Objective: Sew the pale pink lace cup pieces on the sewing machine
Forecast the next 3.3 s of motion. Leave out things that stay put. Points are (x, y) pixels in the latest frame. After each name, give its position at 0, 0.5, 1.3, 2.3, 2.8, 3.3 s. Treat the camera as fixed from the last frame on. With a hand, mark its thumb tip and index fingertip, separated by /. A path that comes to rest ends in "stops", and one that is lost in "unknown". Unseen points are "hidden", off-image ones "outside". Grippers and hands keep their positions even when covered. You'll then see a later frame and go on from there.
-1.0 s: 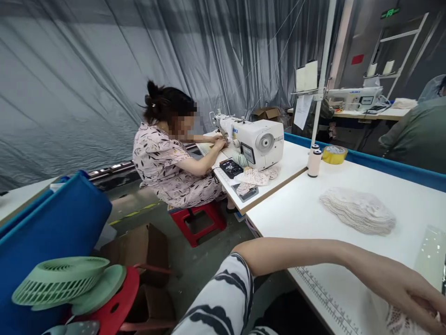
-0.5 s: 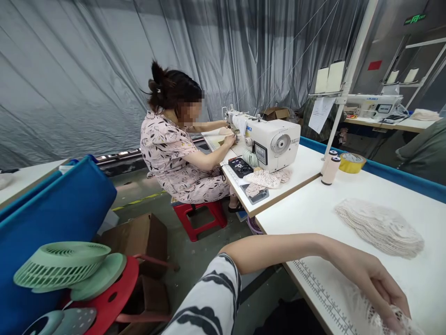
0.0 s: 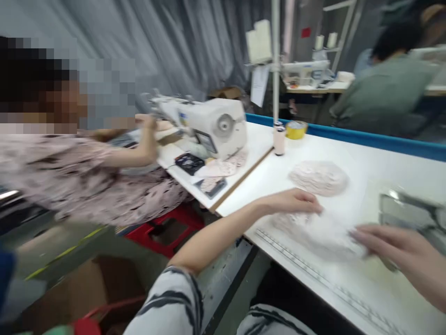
pale pink lace cup piece: (317, 234) (323, 216) (326, 168) (322, 174) (318, 179) (315, 184)
left hand: (328, 213)/(322, 219) (329, 200)/(319, 205) (320, 155)/(316, 159) (321, 180)/(324, 158) unknown
right hand: (356, 234)/(355, 243) (345, 214)/(341, 220) (352, 161)/(347, 165) (335, 152)/(329, 152) unknown

